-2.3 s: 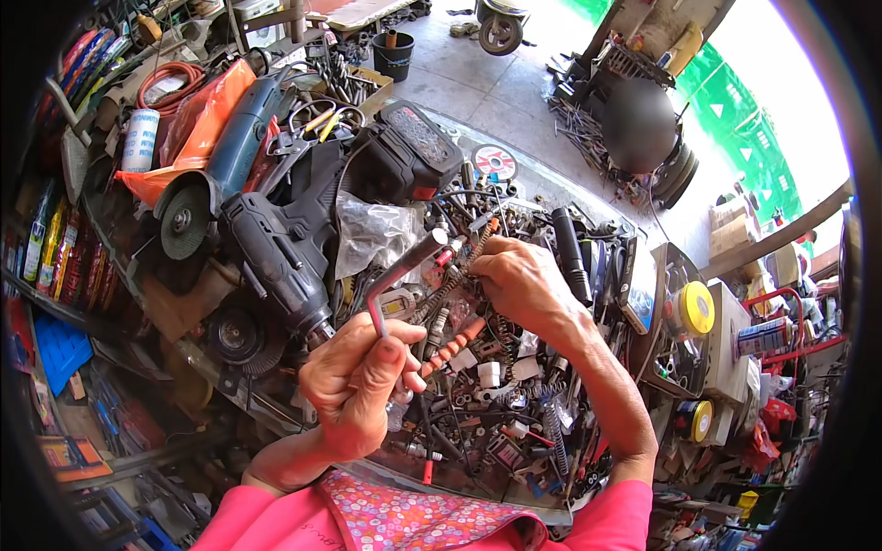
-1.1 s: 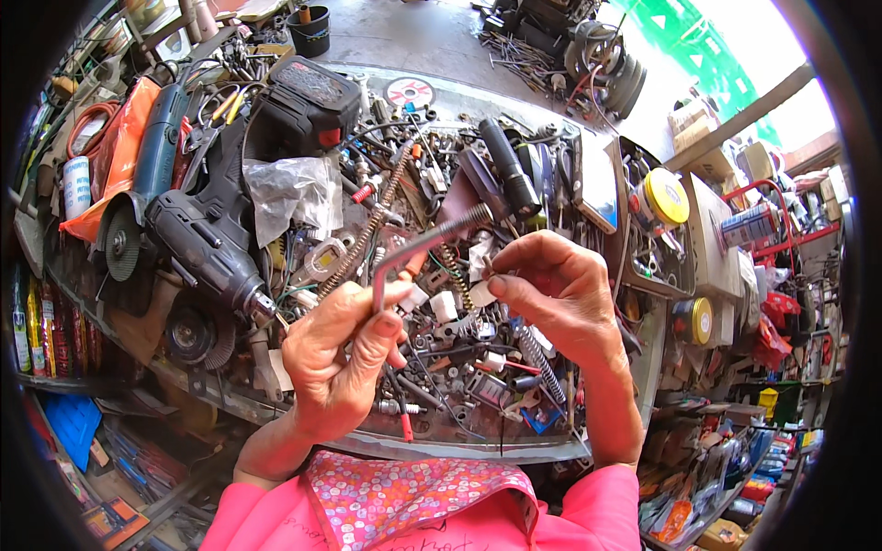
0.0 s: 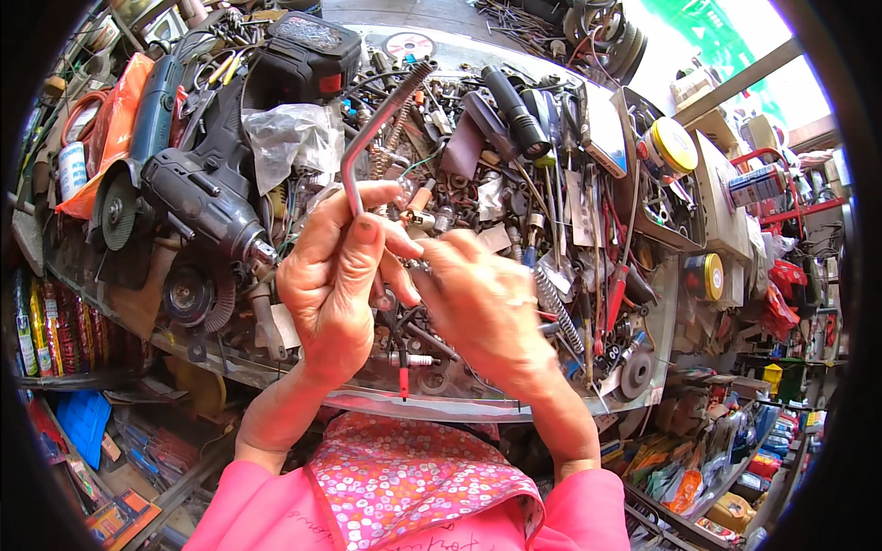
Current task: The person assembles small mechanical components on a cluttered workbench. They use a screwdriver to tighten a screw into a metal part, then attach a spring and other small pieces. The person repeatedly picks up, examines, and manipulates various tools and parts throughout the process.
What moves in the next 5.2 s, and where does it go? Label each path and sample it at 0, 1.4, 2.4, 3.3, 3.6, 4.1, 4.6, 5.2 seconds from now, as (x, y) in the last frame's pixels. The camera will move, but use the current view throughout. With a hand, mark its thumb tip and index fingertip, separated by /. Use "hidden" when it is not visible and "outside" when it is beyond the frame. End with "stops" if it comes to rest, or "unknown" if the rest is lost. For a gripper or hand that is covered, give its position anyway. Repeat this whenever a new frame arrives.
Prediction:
L-shaped threaded metal rod: (347, 165) (432, 228) (433, 237) (439, 232) (439, 227) (452, 239) (479, 270) (485, 277)
long flat blade with red handle: (627, 248) (632, 246) (690, 296) (667, 325) stops
small brass nut: hidden hidden hidden hidden hidden hidden (659, 304) (602, 267)
left hand: (363, 219)/(386, 192) (434, 274)/(449, 245) (437, 281)/(452, 256) (441, 279)/(441, 227) (438, 275)/(447, 233) (448, 280)/(461, 262) (465, 303)/(488, 295) (469, 313)/(493, 297)
right hand: (421, 273)/(428, 249) (631, 273)/(634, 261) (676, 349)/(687, 346) (659, 353)/(667, 348) (597, 344)/(599, 341) (607, 343)/(608, 335) (685, 292)/(660, 287) (625, 269)/(607, 254)

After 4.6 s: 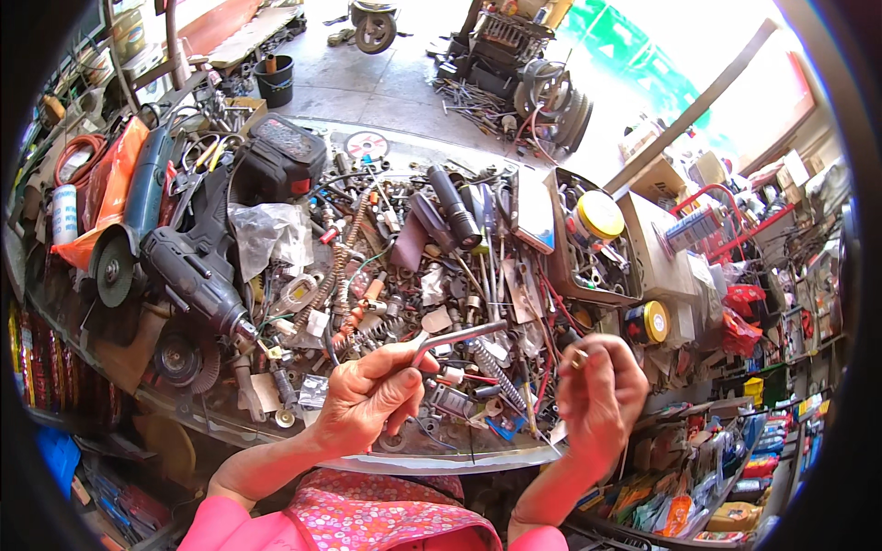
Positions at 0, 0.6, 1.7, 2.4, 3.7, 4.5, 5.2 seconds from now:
L-shaped threaded metal rod: (423, 346) (427, 351) (436, 379) (429, 373) (441, 401) (405, 411) (394, 403)
small brass nut: (579, 358) (515, 336) (536, 378) (514, 363) (508, 392) (464, 396) hidden
left hand: (412, 372)/(432, 366) (416, 379)/(436, 367) (425, 401)/(439, 372) (443, 391)/(440, 361) (451, 413)/(450, 389) (411, 416)/(410, 406) (423, 410)/(434, 413)
right hand: (601, 344)/(580, 344) (532, 336)/(521, 325) (496, 383)/(522, 368) (506, 383)/(504, 337) (487, 405)/(500, 369) (439, 406)/(454, 393) (443, 435)/(461, 391)

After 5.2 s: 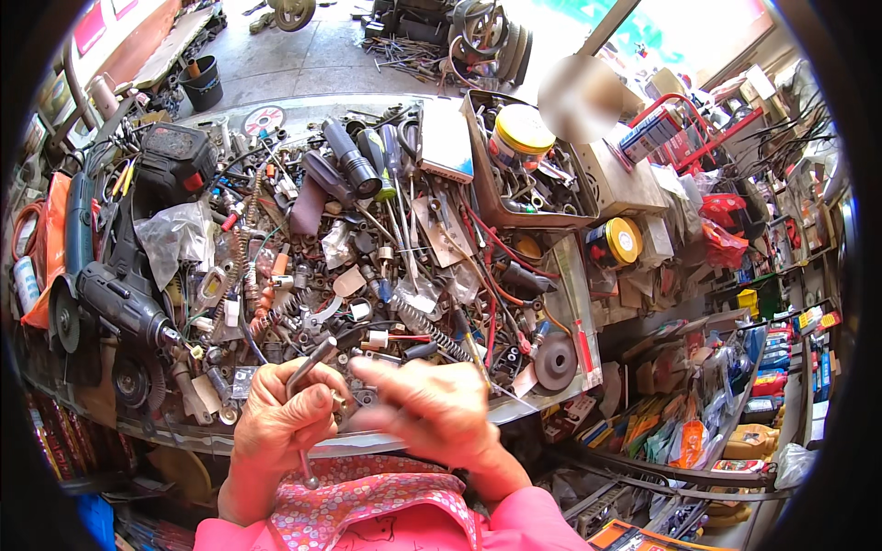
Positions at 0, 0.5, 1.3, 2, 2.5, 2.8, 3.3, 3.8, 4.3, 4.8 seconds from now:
L-shaped threaded metal rod: (291, 384) (252, 374) (232, 390) (300, 350) (325, 350) (336, 371) (348, 393) (308, 383) (336, 454) (343, 460)
steel coil spring on a rod: (431, 331) (431, 331) (461, 298) hidden hidden hidden hidden (455, 351) stops
large hex nut: hidden hidden hidden hidden (380, 321) (382, 346) (383, 380) (421, 319) (366, 453) (404, 461)
left hand: (321, 388)/(342, 389) (279, 366)/(305, 364) (251, 374)/(277, 380) (340, 344)/(348, 344) (321, 350)/(366, 355) (336, 377)/(371, 365) (356, 405)/(380, 379) (322, 389)/(345, 385) (349, 474)/(357, 454) (351, 477)/(361, 448)
right hand: (362, 412)/(360, 361) (410, 327)/(421, 276) (461, 310)/(455, 279) (430, 334)/(427, 328) (376, 343)/(395, 317) (380, 370)/(383, 318) (366, 404)/(371, 357) (398, 348)/(409, 300) (367, 466)/(354, 428) (386, 477)/(392, 436)

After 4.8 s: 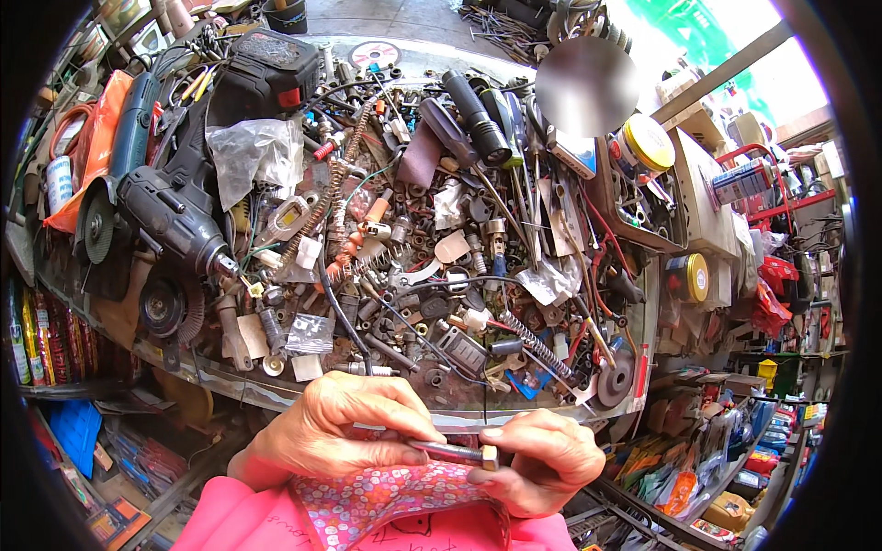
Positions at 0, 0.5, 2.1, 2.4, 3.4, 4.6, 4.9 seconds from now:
L-shaped threaded metal rod: (418, 445) (419, 433) (377, 276) (368, 267) (359, 268) (340, 263) (332, 260)
large hex nut: (489, 457) (486, 449) (463, 263) hidden hidden hidden hidden
crumpled silvery wrapper: (449, 205) (449, 205) (449, 205) (449, 205) (449, 205) (452, 205) (473, 190)
left hand: (420, 464)/(442, 435) (420, 451)/(428, 423) (381, 287)/(389, 271) (376, 278)/(383, 265) (365, 276)/(376, 265) (345, 272)/(356, 257) (342, 269)/(354, 252)
right hand: (461, 470)/(486, 429) (456, 462)/(484, 424) (465, 257)/(470, 242) (479, 310)/(481, 299) (402, 311)/(415, 249) (470, 227)/(469, 183) (488, 198)/(492, 190)

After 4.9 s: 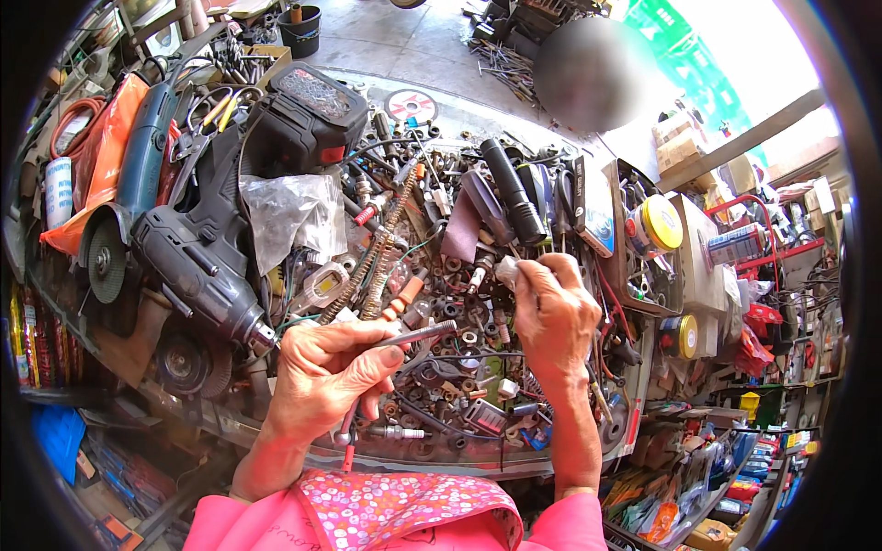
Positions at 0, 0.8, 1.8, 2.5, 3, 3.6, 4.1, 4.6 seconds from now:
L-shaped threaded metal rod: (383, 343) (392, 353) (389, 351) (408, 371) (402, 361) (411, 377) (400, 383) (407, 395)
crumpled silvery wrapper: (507, 271) (485, 282) stops
small steel nut: hidden (471, 341) (465, 336) (446, 373) (457, 362) (451, 375) (446, 386) (441, 395)
left hand: (396, 355)/(402, 335) (406, 365)/(411, 346) (402, 363)/(405, 343) (420, 377)/(430, 361) (406, 369)/(418, 353) (414, 385)/(422, 366) (413, 392)/(423, 375) (424, 401)/(434, 387)
right hand: (519, 279)/(524, 272) (468, 349)/(481, 345) (473, 340)/(482, 332) (463, 382)/(468, 344) (465, 375)/(474, 351) (443, 397)/(455, 365) (442, 402)/(456, 371) (446, 397)/(462, 394)

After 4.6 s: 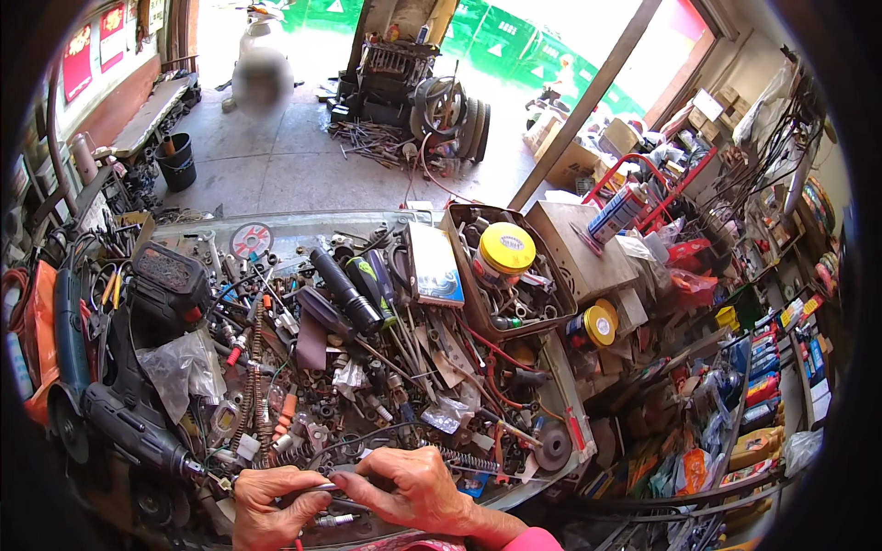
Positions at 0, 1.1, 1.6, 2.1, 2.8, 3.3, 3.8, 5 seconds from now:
right hand: (341, 483)/(357, 477) (344, 471)/(354, 469) (342, 475)/(351, 470) (342, 479)/(349, 470) (341, 477)/(348, 465) (338, 475)/(347, 467) (345, 466)/(350, 458) (342, 484)/(327, 464)

